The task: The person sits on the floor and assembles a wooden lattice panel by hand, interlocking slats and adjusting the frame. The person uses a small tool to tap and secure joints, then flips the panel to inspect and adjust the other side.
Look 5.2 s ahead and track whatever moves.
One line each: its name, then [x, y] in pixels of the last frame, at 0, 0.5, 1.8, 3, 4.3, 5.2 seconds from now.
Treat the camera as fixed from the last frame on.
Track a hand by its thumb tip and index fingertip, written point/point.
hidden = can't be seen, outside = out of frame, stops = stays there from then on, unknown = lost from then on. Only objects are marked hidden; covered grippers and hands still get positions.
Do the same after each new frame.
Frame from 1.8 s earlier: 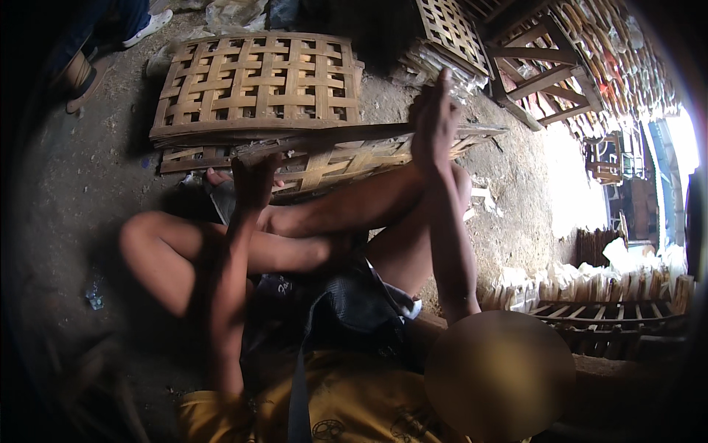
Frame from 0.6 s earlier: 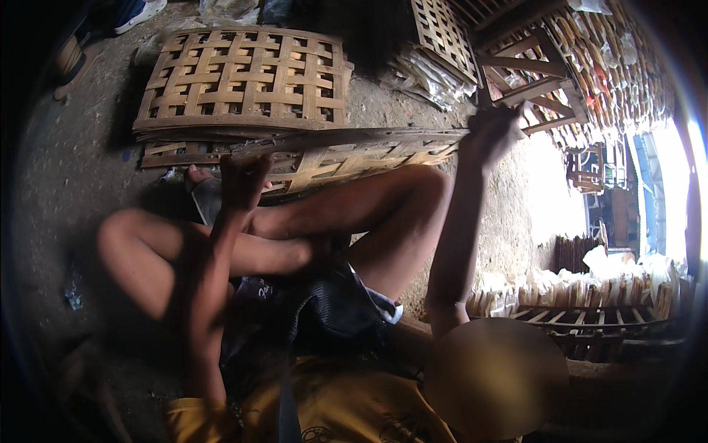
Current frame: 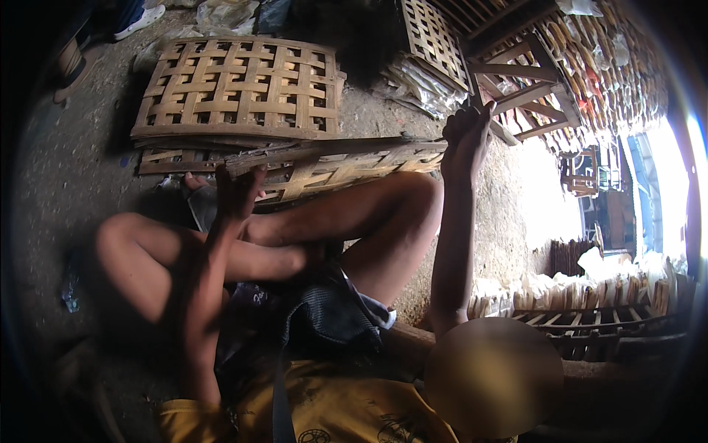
left hand: [260, 164]/[251, 160] [261, 166]/[252, 158] [244, 165]/[242, 164] [249, 167]/[243, 162] [232, 174]/[239, 172] [241, 175]/[248, 176]
right hand: [492, 105]/[473, 132] [463, 100]/[455, 134] [527, 131]/[517, 138] [484, 103]/[483, 123] [522, 128]/[514, 138] [500, 114]/[495, 118]

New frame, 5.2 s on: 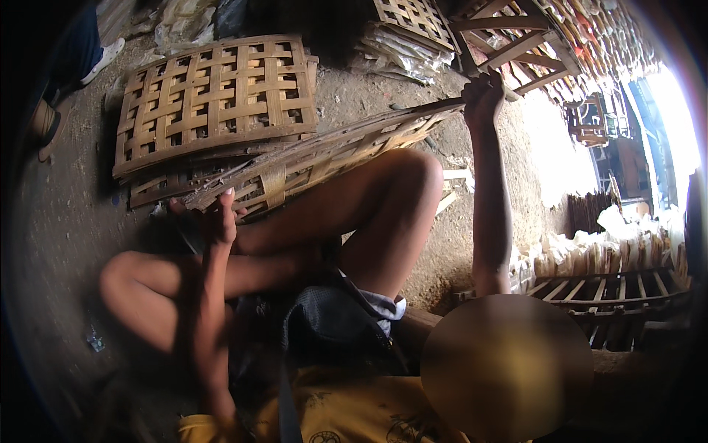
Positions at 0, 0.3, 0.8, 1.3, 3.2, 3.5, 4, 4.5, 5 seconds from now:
woven bamboo lattice panel: [321, 158] [323, 157] [322, 155] [327, 155] [314, 162] [319, 144] [318, 154] [326, 146] [320, 147]
left hand: [221, 190]/[231, 187] [222, 186]/[228, 184] [215, 184]/[225, 184] [210, 178]/[222, 179] [211, 179]/[215, 177] [217, 168]/[219, 171] [221, 180]/[221, 176] [216, 179]/[227, 181] [217, 180]/[226, 181]
right hand: [488, 70]/[484, 74] [488, 69]/[485, 81] [478, 62]/[485, 84] [479, 65]/[483, 85] [517, 75]/[505, 94] [542, 94]/[532, 105] [476, 126]/[465, 124] [468, 115]/[460, 103] [458, 107]/[454, 96]

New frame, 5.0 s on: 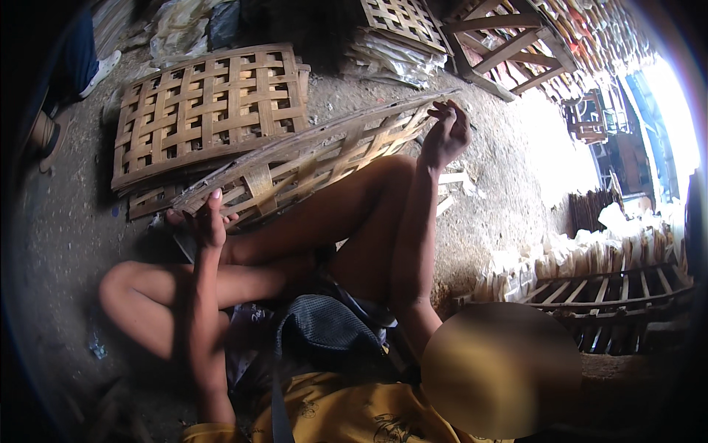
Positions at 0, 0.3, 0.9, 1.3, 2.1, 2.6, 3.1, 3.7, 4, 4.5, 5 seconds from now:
woven bamboo lattice panel: [315, 155] [317, 153] [316, 157] [321, 158] [306, 161] [305, 162] [304, 163] [305, 165] [305, 164] [311, 165] [300, 166]
left hand: [213, 189]/[223, 190] [216, 187]/[225, 187] [214, 190]/[223, 189] [221, 189]/[226, 185] [221, 190]/[219, 180] [228, 188]/[212, 174] [224, 190]/[220, 177] [221, 187]/[223, 177] [220, 183]/[220, 176] [228, 185]/[226, 180] [230, 183]/[226, 179]
right hand: [454, 111]/[449, 100] [457, 105]/[444, 98] [453, 116]/[442, 104] [443, 123]/[430, 111] [351, 146]/[338, 138] [340, 137]/[333, 141] [337, 148]/[333, 146] [338, 140]/[332, 146] [343, 149]/[335, 151] [380, 143]/[374, 129] [366, 132]/[358, 126]

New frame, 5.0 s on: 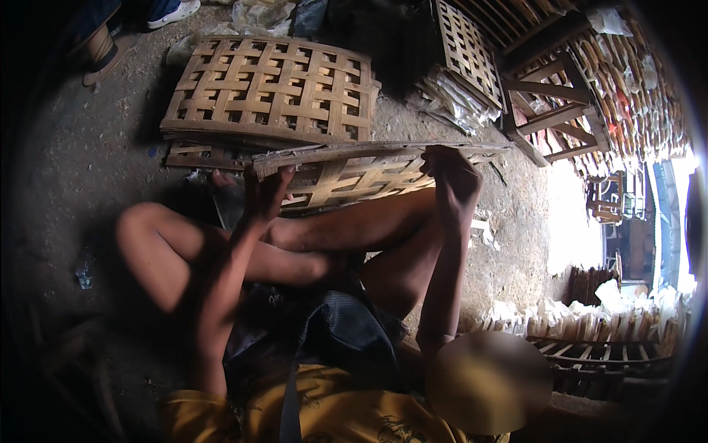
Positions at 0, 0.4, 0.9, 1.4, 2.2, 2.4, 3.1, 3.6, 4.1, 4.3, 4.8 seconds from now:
woven bamboo lattice panel: [365, 173] [356, 176] [363, 175] [366, 177] [369, 177] [362, 177] [365, 178] [373, 177] [355, 177] [348, 180] [344, 185]
thin bamboo binding strip: hidden hidden hidden hidden hidden hidden hidden [436, 149] [355, 153] [318, 154] [310, 157]
left hand: [291, 166]/[284, 161] [293, 168]/[288, 162] [296, 167]/[295, 166] [299, 168]/[297, 167] [300, 169]/[298, 166] [294, 174]/[289, 168] [293, 170]/[291, 166] [297, 168]/[295, 162] [296, 166]/[296, 165] [300, 172]/[296, 164] [307, 174]/[308, 167]
right hand: [433, 163]/[427, 156] [419, 151]/[416, 146] [438, 126]/[419, 139] [430, 122]/[416, 145] [426, 142]/[427, 148] [416, 143]/[418, 145] [423, 143]/[416, 151] [451, 144]/[447, 140] [403, 137]/[385, 142] [353, 137]/[340, 141] [333, 147]/[321, 146]

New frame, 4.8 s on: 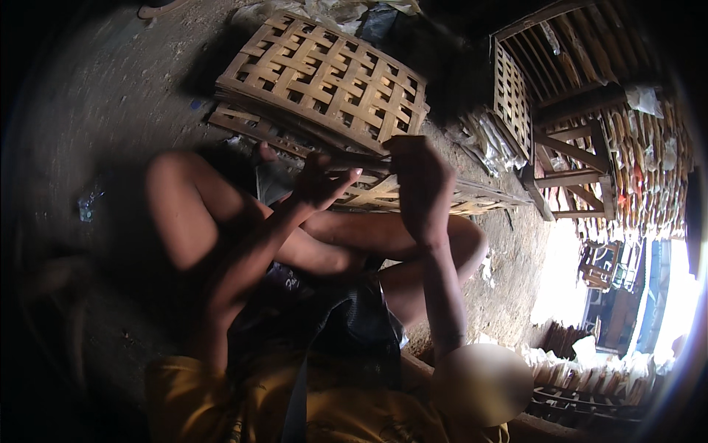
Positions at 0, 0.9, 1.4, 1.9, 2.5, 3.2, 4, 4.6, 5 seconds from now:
thin bamboo binding strip: [383, 158] [368, 149] [370, 150] [368, 141] [366, 151] [362, 151] [400, 160] [378, 158] [388, 159]
right hand: [405, 156]/[397, 152] [386, 154]/[378, 145] [393, 142]/[387, 143] [395, 140]/[385, 139] [394, 147]/[385, 142] [389, 146]/[379, 143] [433, 156]/[422, 157] [415, 149]/[403, 154] [396, 159]/[389, 151]

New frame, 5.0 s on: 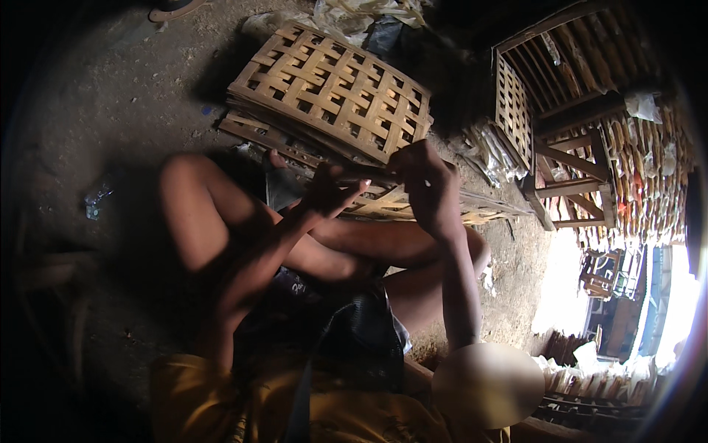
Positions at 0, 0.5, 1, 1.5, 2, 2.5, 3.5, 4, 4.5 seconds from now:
thin bamboo binding strip: [396, 168] [410, 168] [408, 171] [406, 174] hidden hidden [421, 154] hidden hidden
right hand: [403, 169]/[397, 161] [461, 151]/[441, 157] [403, 164]/[401, 169] [450, 156]/[428, 161] [410, 163]/[400, 167] [403, 153]/[396, 166] [468, 147]/[444, 151] [472, 167]/[443, 171] [475, 182]/[444, 179]

